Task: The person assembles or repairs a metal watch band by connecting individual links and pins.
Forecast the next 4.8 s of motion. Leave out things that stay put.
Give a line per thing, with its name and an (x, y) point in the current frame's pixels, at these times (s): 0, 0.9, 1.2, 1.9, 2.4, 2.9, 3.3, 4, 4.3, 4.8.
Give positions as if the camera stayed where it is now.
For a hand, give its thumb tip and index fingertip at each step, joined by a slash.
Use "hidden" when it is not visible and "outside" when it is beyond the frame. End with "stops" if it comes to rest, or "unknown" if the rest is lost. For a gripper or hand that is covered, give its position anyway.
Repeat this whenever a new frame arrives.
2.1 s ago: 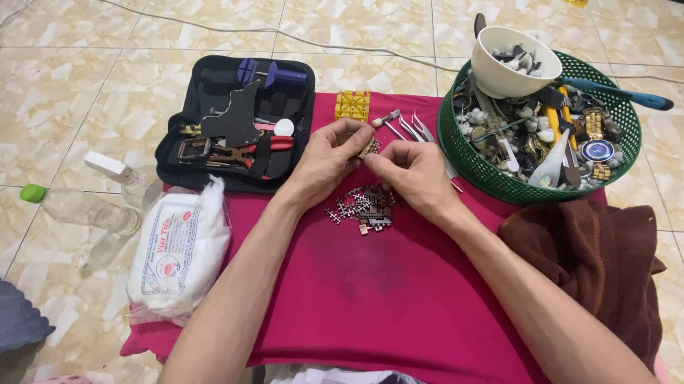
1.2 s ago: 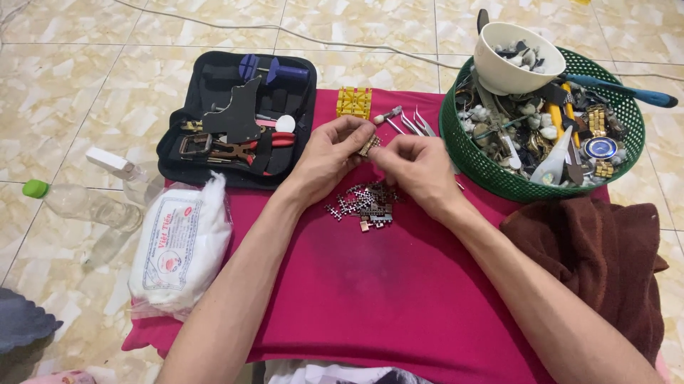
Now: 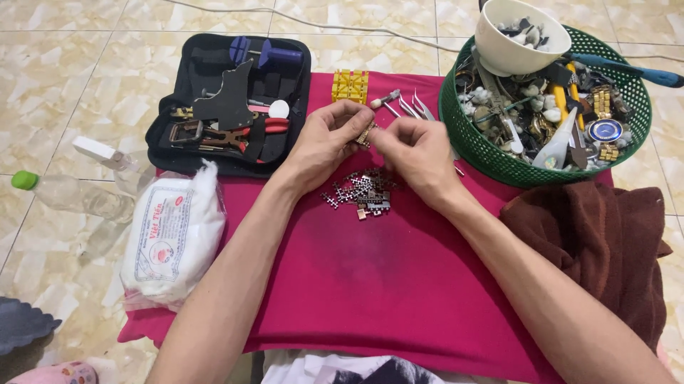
right hand: (370, 138)/(377, 156) (365, 146)/(374, 162) (365, 145)/(373, 160) (382, 124)/(386, 142) (379, 126)/(383, 143) (372, 137)/(378, 153) (373, 133)/(378, 150) (379, 126)/(381, 144) (382, 125)/(385, 143) (370, 140)/(374, 156)

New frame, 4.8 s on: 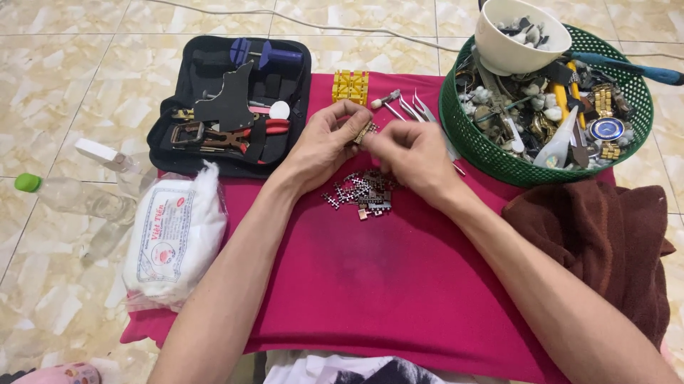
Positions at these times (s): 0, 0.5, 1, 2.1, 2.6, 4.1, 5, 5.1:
left hand: (369, 109)/(372, 113) (368, 110)/(371, 113) (371, 111)/(373, 114) (372, 114)/(373, 113) (373, 113)/(374, 112) (372, 114)/(376, 102) (389, 141)/(380, 110) (389, 139)/(382, 113)
right hand: (370, 141)/(374, 156) (368, 142)/(375, 160) (375, 131)/(379, 150) (378, 129)/(383, 147) (381, 126)/(385, 144) (390, 116)/(388, 136) stops

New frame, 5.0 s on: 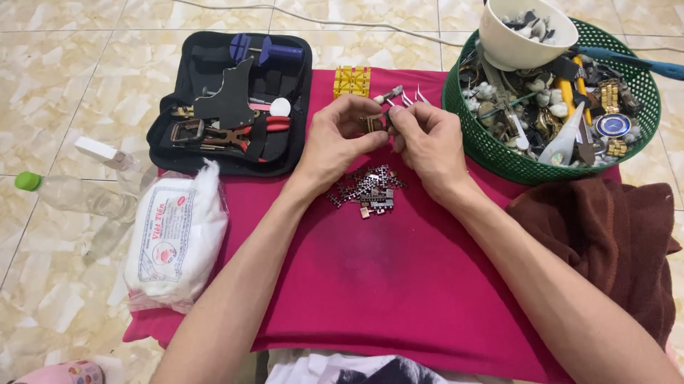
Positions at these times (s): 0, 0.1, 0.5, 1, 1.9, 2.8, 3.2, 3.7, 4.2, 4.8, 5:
gold and silver metal watch band section: (375, 124) (375, 126) (375, 134) (380, 137) (378, 137) stops
left hand: (390, 139)/(381, 107) (390, 137)/(383, 110) (386, 152)/(381, 122) (381, 152)/(379, 138) (382, 147)/(376, 143) (382, 146)/(373, 145) (385, 143)/(371, 146) (382, 154)/(370, 148) (377, 149)/(370, 143) stops
right hand: (396, 111)/(391, 130) (394, 113)/(391, 132) (389, 125)/(391, 142) (391, 121)/(394, 140) (392, 125)/(392, 141) (388, 121)/(392, 137) (384, 128)/(386, 142) (390, 122)/(392, 136) (391, 126)/(391, 143) stops

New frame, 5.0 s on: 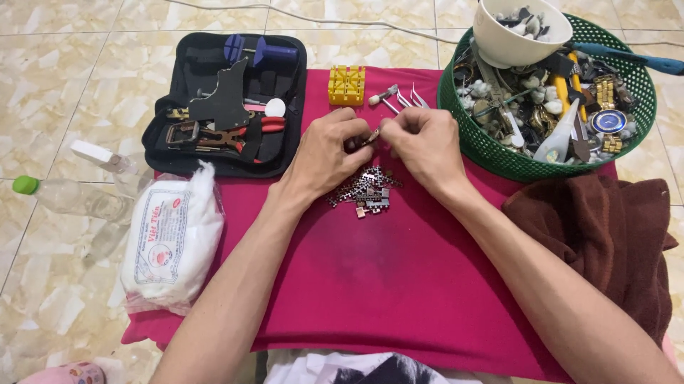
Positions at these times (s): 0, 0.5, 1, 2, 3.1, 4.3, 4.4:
gold and silver metal watch band section: (369, 138) (363, 122) (366, 133) stops
right hand: (383, 129)/(384, 143) (397, 115)/(389, 122) (385, 125)/(380, 117) (386, 123)/(380, 120) (386, 125)/(384, 122) stops

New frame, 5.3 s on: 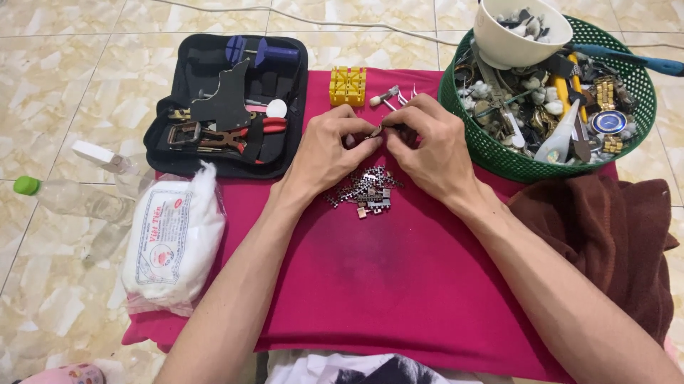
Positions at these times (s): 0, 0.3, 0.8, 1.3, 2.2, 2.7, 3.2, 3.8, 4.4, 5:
right hand: (392, 129)/(384, 122) (394, 127)/(387, 119) (387, 134)/(380, 125) (387, 128)/(379, 122) (396, 121)/(389, 117) (391, 125)/(390, 122) (395, 115)/(395, 123) (397, 118)/(397, 126) (390, 128)/(389, 128) (393, 119)/(389, 128)

